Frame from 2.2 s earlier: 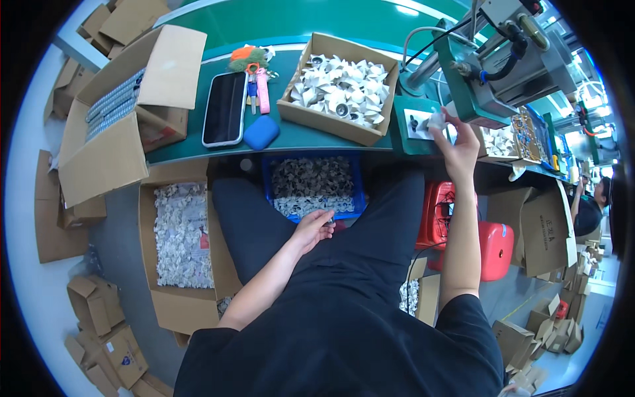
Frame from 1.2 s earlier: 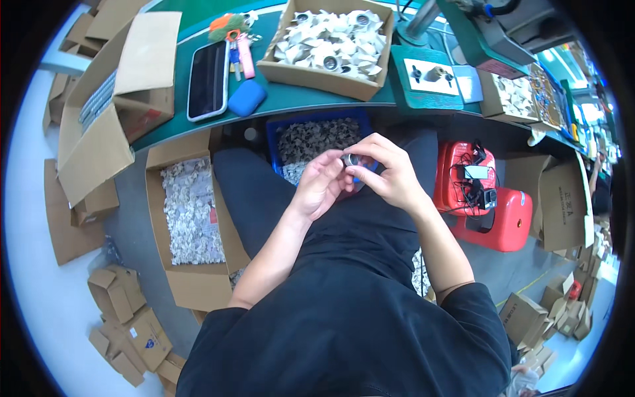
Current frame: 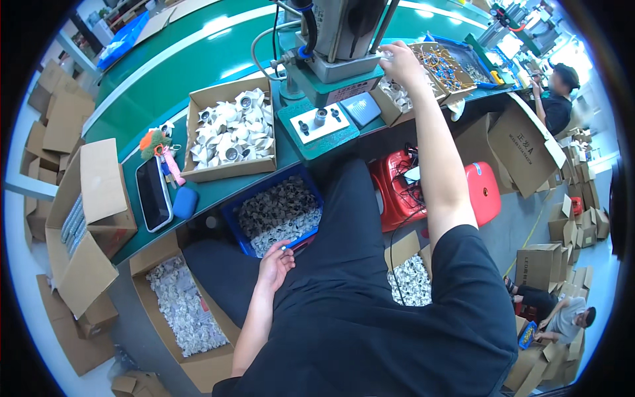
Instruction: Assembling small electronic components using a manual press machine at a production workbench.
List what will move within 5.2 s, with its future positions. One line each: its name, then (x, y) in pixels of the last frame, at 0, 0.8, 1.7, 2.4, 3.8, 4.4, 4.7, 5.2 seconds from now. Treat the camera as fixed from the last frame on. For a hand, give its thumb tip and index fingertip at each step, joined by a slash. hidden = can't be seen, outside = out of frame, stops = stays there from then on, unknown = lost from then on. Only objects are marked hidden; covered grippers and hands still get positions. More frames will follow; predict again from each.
white plastic impeller: (386, 56) (330, 109) (342, 108) (323, 123) hidden hidden hidden hidden
white plastic impeller: hidden hidden hidden hidden hidden (408, 62) (357, 107) (336, 111)
small metal ring: (284, 248) (283, 247) (283, 247) (278, 246) (323, 112) (323, 112) (323, 112) hidden
left hand: (282, 251)/(287, 242) (284, 249)/(290, 242) (285, 247)/(291, 242) (280, 246)/(285, 235) (269, 241)/(276, 237) stops
right hand: (387, 53)/(389, 45) (336, 115)/(336, 105) (365, 87)/(362, 84) (310, 131)/(316, 110) (351, 100)/(355, 94) (407, 65)/(406, 60) (361, 89)/(353, 86) (330, 99)/(332, 104)

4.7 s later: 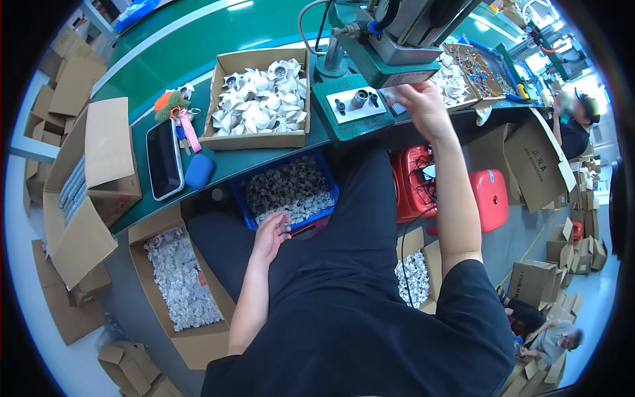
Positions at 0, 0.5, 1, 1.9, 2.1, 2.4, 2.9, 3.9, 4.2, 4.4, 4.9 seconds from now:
white plastic impeller: (391, 95) (370, 96) (375, 92) hidden hidden hidden hidden hidden hidden hidden hidden
stack of metal rings: hidden hidden hidden hidden hidden hidden hidden (98, 162) (59, 171) (57, 205) (275, 241)
left hand: (278, 216)/(285, 213) (279, 217)/(285, 214) (280, 216)/(287, 214) (286, 218)/(291, 216) (261, 223)/(265, 216) (63, 181)/(66, 175) (98, 169)/(94, 158) (97, 168)/(98, 158) (56, 173)/(67, 160) (43, 199)/(64, 181) (261, 237)/(275, 233)
right hand: (401, 78)/(393, 73) (369, 82)/(369, 88) (394, 68)/(392, 66) (294, 107)/(287, 90) (282, 123)/(275, 112) (326, 190)/(321, 188) (344, 189)/(341, 186) (334, 183)/(334, 181) (330, 185)/(329, 182) (301, 202)/(299, 199) (281, 250)/(266, 232)

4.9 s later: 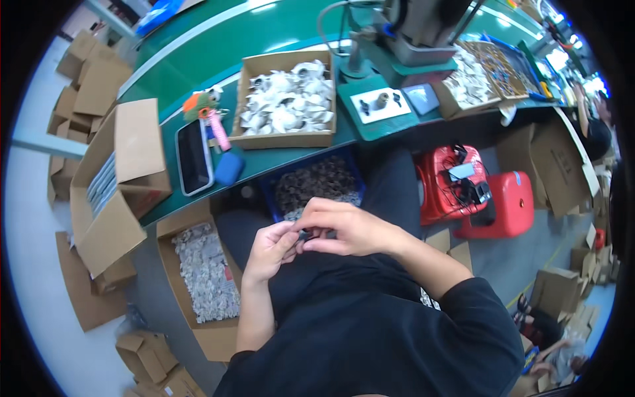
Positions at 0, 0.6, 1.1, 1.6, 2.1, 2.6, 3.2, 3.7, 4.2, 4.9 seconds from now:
white plastic impeller: hidden hidden hidden (467, 59) (398, 95) (394, 98) (390, 97) hidden hidden hidden
stack of metal rings: (304, 235) (312, 236) (315, 225) (314, 224) (317, 225) (316, 224) (314, 223) (317, 220) (334, 222) (342, 238)
left hand: (290, 231)/(304, 229) (312, 227)/(323, 233) (316, 214)/(324, 220) (315, 213)/(323, 219) (319, 213)/(327, 220) (319, 212)/(327, 219) (317, 212)/(325, 217) (317, 211)/(326, 219) (335, 209)/(349, 218) (344, 226)/(353, 236)
right hand: (309, 244)/(296, 226) (395, 107)/(397, 95) (433, 76)/(437, 74) (448, 65)/(453, 68) (404, 85)/(403, 92) (395, 96)/(401, 94) (407, 88)/(403, 81) (330, 109)/(331, 80) (347, 217)/(338, 204) (386, 97)/(391, 92)

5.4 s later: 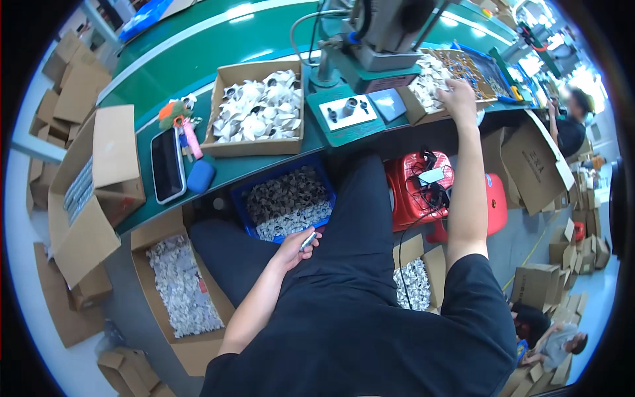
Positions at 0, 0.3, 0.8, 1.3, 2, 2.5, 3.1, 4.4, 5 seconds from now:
white plastic impeller: (443, 86) (419, 88) (360, 104) (358, 101) (360, 97) (323, 122) hidden hidden hidden
white plastic impeller: hidden hidden hidden hidden hidden hidden hidden (414, 83) (358, 98)
stack of metal rings: (309, 241) (309, 240) (309, 240) (310, 238) (305, 234) (296, 233) (305, 233) (301, 238) (297, 235)
small metal ring: hidden hidden hidden hidden hidden hidden (315, 221) (346, 102) hidden
left hand: (309, 228)/(318, 237) (311, 228)/(319, 236) (311, 228)/(320, 235) (313, 225)/(321, 233) (304, 222)/(313, 229) (293, 219)/(304, 226) (303, 219)/(317, 221) (298, 224)/(305, 230) (293, 221)/(300, 227)
right hand: (440, 89)/(447, 82) (412, 79)/(410, 78) (360, 95)/(367, 102) (355, 96)/(366, 102) (374, 87)/(375, 85) (321, 128)/(326, 104) (313, 230)/(306, 219) (412, 89)/(419, 85) (360, 107)/(366, 92)

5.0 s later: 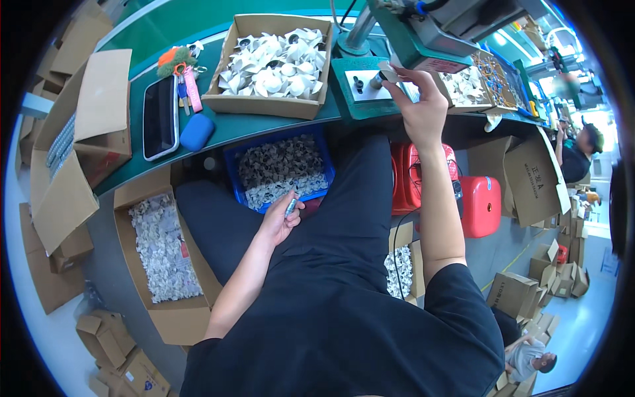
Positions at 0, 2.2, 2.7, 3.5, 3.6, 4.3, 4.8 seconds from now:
white plastic impeller: (388, 73) (403, 80) hidden hidden hidden hidden hidden
white plastic impeller: hidden hidden hidden hidden hidden (460, 57) (384, 79)
stack of metal rings: (292, 206) (292, 201) (289, 199) (304, 214) (299, 219) (297, 215) (297, 214)
left hand: (289, 192)/(295, 198) (290, 195)/(298, 195) (283, 194)/(292, 187) (303, 211)/(311, 201) (299, 214)/(306, 206) (298, 206)/(304, 202) (298, 205)/(306, 204)
right hand: (388, 83)/(398, 69) (398, 85)/(412, 76) (300, 153)/(294, 136) (379, 83)/(384, 78) (386, 83)/(386, 72) (456, 66)/(460, 58) (387, 84)/(388, 71)

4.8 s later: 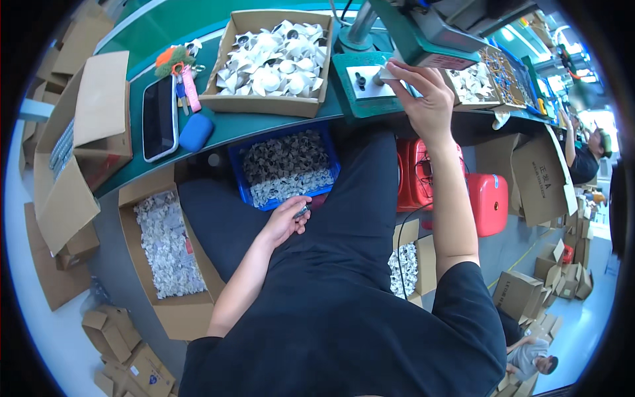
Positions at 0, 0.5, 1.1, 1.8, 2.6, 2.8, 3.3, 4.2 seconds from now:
white plastic impeller: (388, 73) (384, 73) (376, 67) hidden hidden hidden hidden hidden
stack of metal rings: (301, 211) (301, 213) (291, 210) (300, 206) (300, 196) (294, 200) (297, 199) (301, 196)
left hand: (302, 202)/(310, 201) (304, 203)/(311, 202) (291, 198)/(298, 197) (299, 195)/(306, 194) (296, 182)/(309, 172) (291, 188)/(302, 181) (295, 187)/(306, 183) (300, 185)/(309, 184)
right hand: (392, 79)/(392, 65) (391, 79)/(387, 68) (398, 56)/(408, 58) (307, 47)/(310, 22) (381, 70)/(390, 64) (378, 79)/(386, 73) (442, 56)/(444, 50) (435, 78)/(436, 74)

